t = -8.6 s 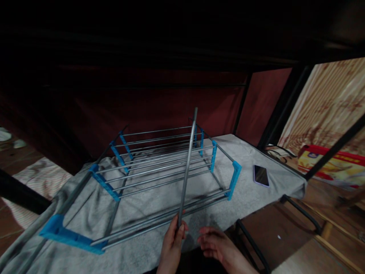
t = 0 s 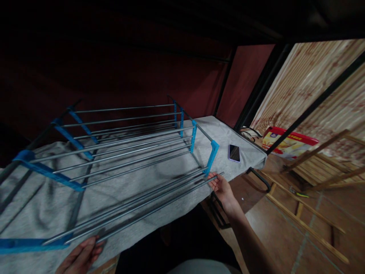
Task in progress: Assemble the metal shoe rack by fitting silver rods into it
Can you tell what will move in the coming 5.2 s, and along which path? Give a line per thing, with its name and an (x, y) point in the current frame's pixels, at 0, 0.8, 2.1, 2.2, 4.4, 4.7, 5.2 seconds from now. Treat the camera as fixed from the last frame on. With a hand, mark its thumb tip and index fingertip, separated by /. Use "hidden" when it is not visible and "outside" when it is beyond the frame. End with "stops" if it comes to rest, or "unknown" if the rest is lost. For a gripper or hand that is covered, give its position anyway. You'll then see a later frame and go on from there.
silver metal rod: (167, 203) (166, 203) (169, 203) (171, 201) (184, 200) (185, 198) (175, 202)
right hand: (215, 175)/(214, 174) (210, 178)/(211, 176) (206, 182)/(208, 180) (206, 182)/(207, 181) (204, 196)/(205, 189) (206, 191)/(207, 188) (204, 187)/(206, 187)

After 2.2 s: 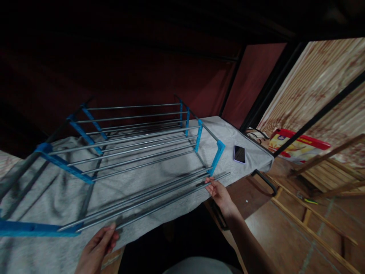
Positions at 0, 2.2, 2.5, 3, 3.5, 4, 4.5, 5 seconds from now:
silver metal rod: (175, 199) (188, 198) (189, 196) (179, 200) (180, 201) (183, 198) (185, 197) (186, 196)
left hand: (120, 226)/(116, 231) (121, 238)/(131, 225) (122, 237)/(132, 224) (125, 231)/(125, 228) (118, 228)/(118, 233) (126, 228)/(125, 227) (134, 219)/(132, 230) (139, 220)/(138, 220)
right hand: (210, 182)/(212, 180) (208, 195)/(209, 189) (210, 190)/(210, 188) (208, 186)/(210, 186) (208, 187)/(210, 186) (204, 187)/(206, 186) stops

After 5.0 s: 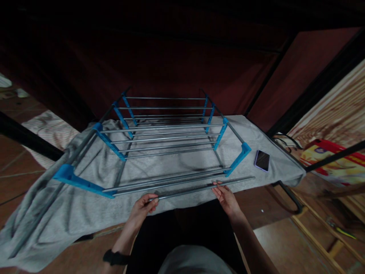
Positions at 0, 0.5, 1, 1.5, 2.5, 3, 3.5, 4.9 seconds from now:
silver metal rod: (202, 189) (202, 191) (196, 190) (194, 192) (178, 198) (176, 201) (173, 200) (147, 199)
left hand: (160, 199)/(158, 198) (159, 200)/(157, 209) (147, 203)/(143, 202) (155, 198)/(151, 202) (148, 204)/(145, 203) (150, 204)/(148, 201) (153, 205)/(151, 202) (153, 200)/(153, 196)
right hand: (218, 186)/(220, 185) (214, 188)/(216, 187) (223, 185)/(223, 184) (220, 190)/(221, 188) (234, 196)/(236, 190) unknown

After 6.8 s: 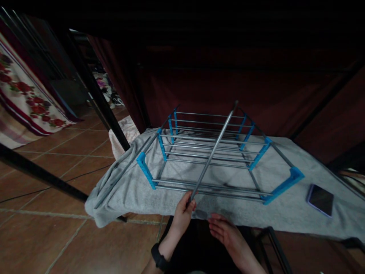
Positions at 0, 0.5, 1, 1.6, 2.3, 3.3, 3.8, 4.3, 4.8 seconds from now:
silver metal rod: (208, 163) (219, 183) (225, 195) (215, 197) (211, 197) (213, 203) stops
left hand: (197, 200)/(197, 195) (198, 205)/(197, 201) (193, 208)/(193, 203) (190, 202)/(189, 199) (185, 200)/(185, 198) (166, 199)/(171, 195) stops
right hand: (216, 219)/(213, 216) (246, 195)/(243, 189) (268, 189)/(266, 184) (273, 190)/(272, 190) (276, 195)/(276, 197) (268, 210)/(270, 211) (265, 211)/(266, 210) stops

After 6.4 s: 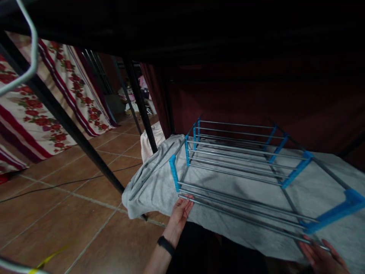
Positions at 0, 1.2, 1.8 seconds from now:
left hand: (190, 200)/(188, 198) (205, 203)/(201, 202) (200, 207)/(199, 202)
right hand: (313, 247)/(325, 244) (315, 254)/(324, 251) (315, 238)/(325, 242)

